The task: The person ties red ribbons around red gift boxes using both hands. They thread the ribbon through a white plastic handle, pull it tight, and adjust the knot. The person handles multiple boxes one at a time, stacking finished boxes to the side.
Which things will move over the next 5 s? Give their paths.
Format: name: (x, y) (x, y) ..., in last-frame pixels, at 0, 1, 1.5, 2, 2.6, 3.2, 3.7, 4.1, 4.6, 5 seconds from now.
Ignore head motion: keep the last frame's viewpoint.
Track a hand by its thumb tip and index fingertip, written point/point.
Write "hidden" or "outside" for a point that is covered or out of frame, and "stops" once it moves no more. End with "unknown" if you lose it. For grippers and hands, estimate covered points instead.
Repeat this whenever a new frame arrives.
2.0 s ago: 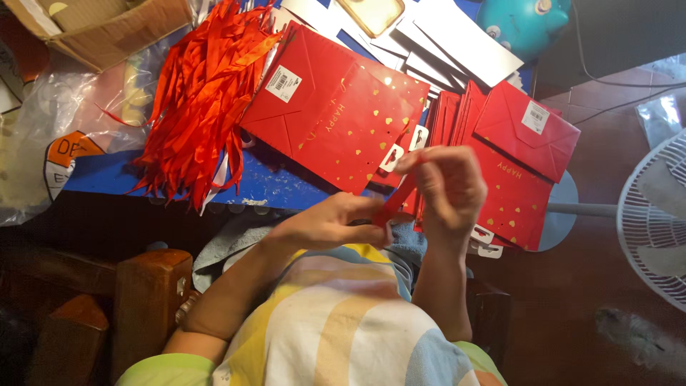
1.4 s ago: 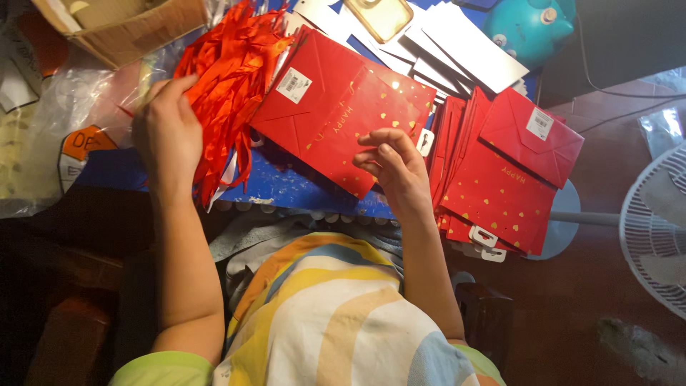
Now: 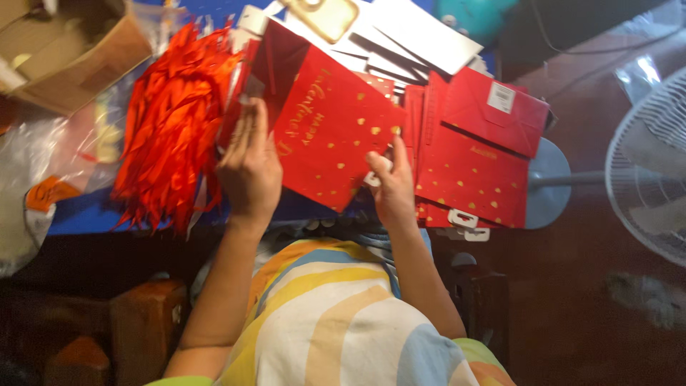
red gift bag with gold hearts: (316, 118) (494, 142) (464, 150) stops
red gift bag with gold hearts: hidden (314, 125) (314, 125) (304, 131) (272, 156) stops
red satin ribbon: hidden (373, 131) (373, 131) hidden hidden (325, 160) (325, 161) (322, 168) (327, 166) (325, 162)
left hand: (266, 131)/(254, 97) (490, 206)/(497, 169) (397, 154)/(396, 141) (377, 137)/(361, 136) (343, 146)/(328, 144) (338, 146)/(331, 149) (334, 153)/(326, 157) (340, 147)/(328, 151) (345, 147)/(336, 154) (333, 124)/(326, 133)
right hand: (370, 152)/(380, 127) (509, 232)/(536, 218) (410, 192)/(413, 168) (337, 198)/(364, 160) (349, 164)/(359, 135) (336, 149)/(337, 130) (332, 146)/(335, 128) (336, 149)/(338, 129) (339, 149)/(352, 125) (338, 146)/(345, 129)

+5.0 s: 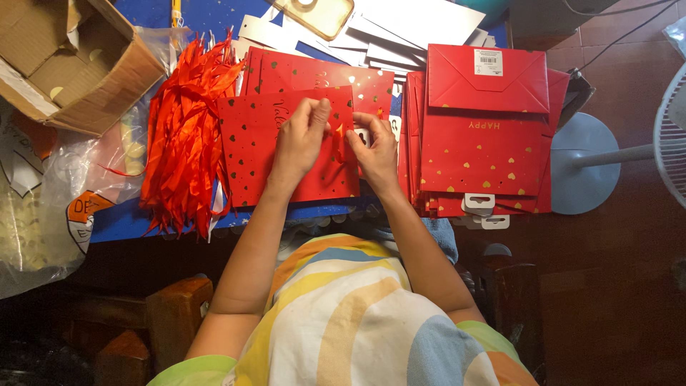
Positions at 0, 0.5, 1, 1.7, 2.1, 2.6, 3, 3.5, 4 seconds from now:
red satin ribbon: (338, 147) (335, 152) (337, 150) (320, 158) (314, 163) (314, 166) (319, 166) (324, 158) (306, 149)
left hand: (332, 99)/(329, 112) (344, 120)/(334, 126) (346, 121)/(331, 115) (333, 121)/(332, 123) (330, 123)/(329, 121) (332, 128)/(328, 121) (333, 128)/(330, 125) (339, 127)/(335, 115) (294, 92)/(294, 90)
right hand: (341, 123)/(348, 105) (340, 123)/(347, 108) (338, 123)/(345, 110) (368, 114)/(346, 106) (334, 138)/(329, 119) (333, 133)/(331, 128) (334, 129)/(335, 122) (339, 125)/(340, 117) (341, 120)/(343, 110)

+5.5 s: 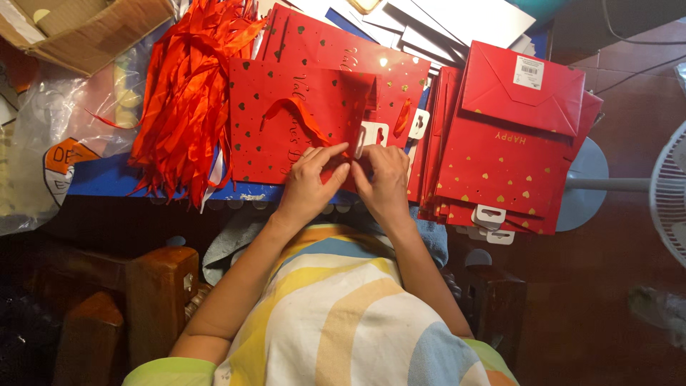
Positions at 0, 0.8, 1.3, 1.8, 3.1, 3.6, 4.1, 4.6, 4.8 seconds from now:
red satin ribbon: (301, 113) (319, 103) (301, 109) (288, 96) (276, 113) (276, 111) (282, 111) (276, 115) (269, 132)
left hand: (346, 168)/(344, 146) (353, 145)/(349, 141) (324, 137)/(325, 136) (330, 140)/(333, 126) (314, 146)/(310, 141) (329, 152)/(325, 138) (325, 146)/(321, 140) (334, 154)/(328, 148) (306, 148)/(300, 139)
right hand: (354, 164)/(358, 155) (365, 156)/(369, 141) (354, 156)/(354, 142) (345, 148)/(349, 135) (345, 154)/(346, 146) (343, 158)/(342, 149) (351, 151)/(351, 143) (344, 151)/(346, 142) (366, 133)/(363, 126)

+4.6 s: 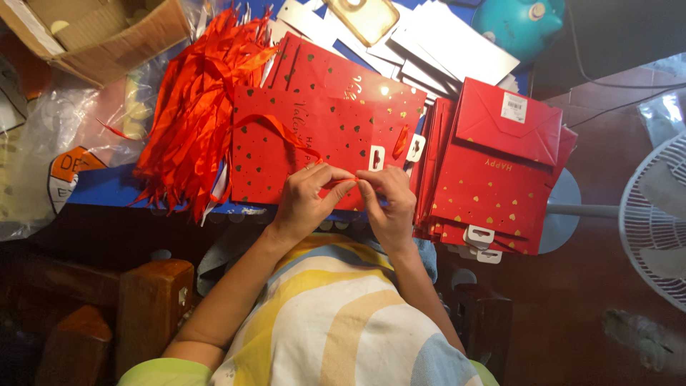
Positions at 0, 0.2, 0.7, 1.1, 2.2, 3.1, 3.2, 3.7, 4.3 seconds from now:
red gift bag with gold hearts: (302, 148) (302, 148) (302, 148) (302, 148) (300, 149) (328, 171) (337, 174) (320, 135) (321, 130)
red satin ribbon: (302, 148) (297, 163) (215, 126) hidden hidden hidden hidden hidden hidden
red satin ribbon: hidden hidden hidden hidden hidden hidden hidden (411, 151) (384, 148)
left hand: (352, 184)/(346, 178) (330, 178)/(326, 170) (161, 159)/(150, 158) (228, 156)/(211, 135) (347, 183)/(347, 169) (251, 152)/(233, 122) (287, 186)/(262, 132) (293, 174)/(317, 180) (391, 156)/(385, 133)
right hand: (359, 181)/(362, 173) (381, 167)/(378, 160) (298, 71)/(285, 64) (312, 117)/(307, 97) (383, 168)/(395, 143) (396, 231)/(399, 225) (408, 226)/(408, 220) (459, 194)/(451, 169) (400, 177)/(411, 151)

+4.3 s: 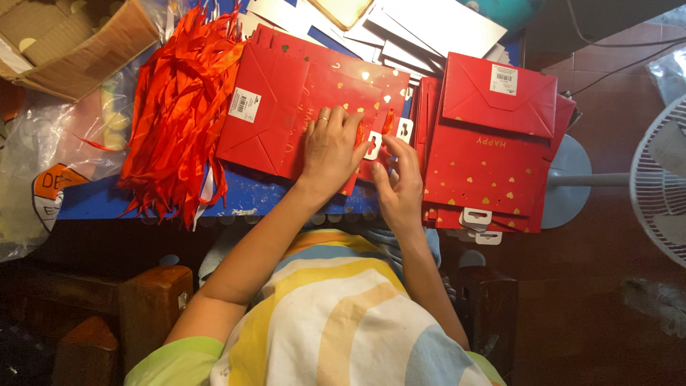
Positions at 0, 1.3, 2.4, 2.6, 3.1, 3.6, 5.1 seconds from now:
red satin ribbon: (359, 136) (361, 160) (359, 165) (358, 164) (366, 167) (358, 169) (353, 172)
left hand: (367, 144)/(358, 120) (358, 164)/(351, 159) (357, 154)/(353, 153) (354, 152)/(353, 153) (376, 147)/(349, 152) (361, 150)/(350, 152) (353, 150)/(345, 149)
right hand: (376, 164)/(385, 137) (368, 142)/(367, 128) (367, 145)/(376, 119) (367, 145)/(375, 120) (367, 144)/(374, 121) (364, 148)/(371, 126) (368, 154)/(360, 136)

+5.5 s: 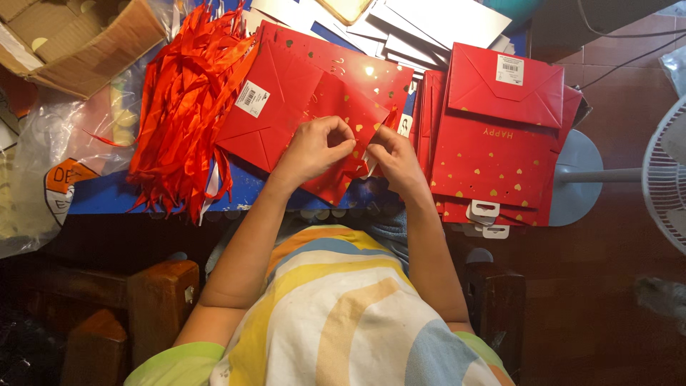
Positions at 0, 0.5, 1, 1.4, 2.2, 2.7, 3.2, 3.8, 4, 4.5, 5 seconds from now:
red satin ribbon: (352, 164) (335, 167) (341, 165) (343, 168) (354, 126) (119, 105) (278, 114) (293, 117) (293, 121) (258, 122) (239, 144)
left hand: (352, 142)/(349, 140) (349, 146)/(349, 145) (353, 146)/(352, 145) (350, 147)/(347, 148) (357, 177)/(345, 166) (106, 105)/(107, 96) (303, 124)/(308, 102) (299, 112)/(304, 85) (296, 114)/(302, 90) (239, 108)/(262, 99) (239, 121)/(239, 95)
right hand: (370, 145)/(362, 139) (360, 149)/(359, 144) (365, 146)/(363, 146) (362, 143)/(361, 141) (363, 148)/(367, 146) (351, 162)/(371, 130) (360, 158)/(362, 144) (373, 157)/(374, 138) (333, 175)/(333, 169) (319, 188)/(318, 161) (338, 177)/(337, 155)

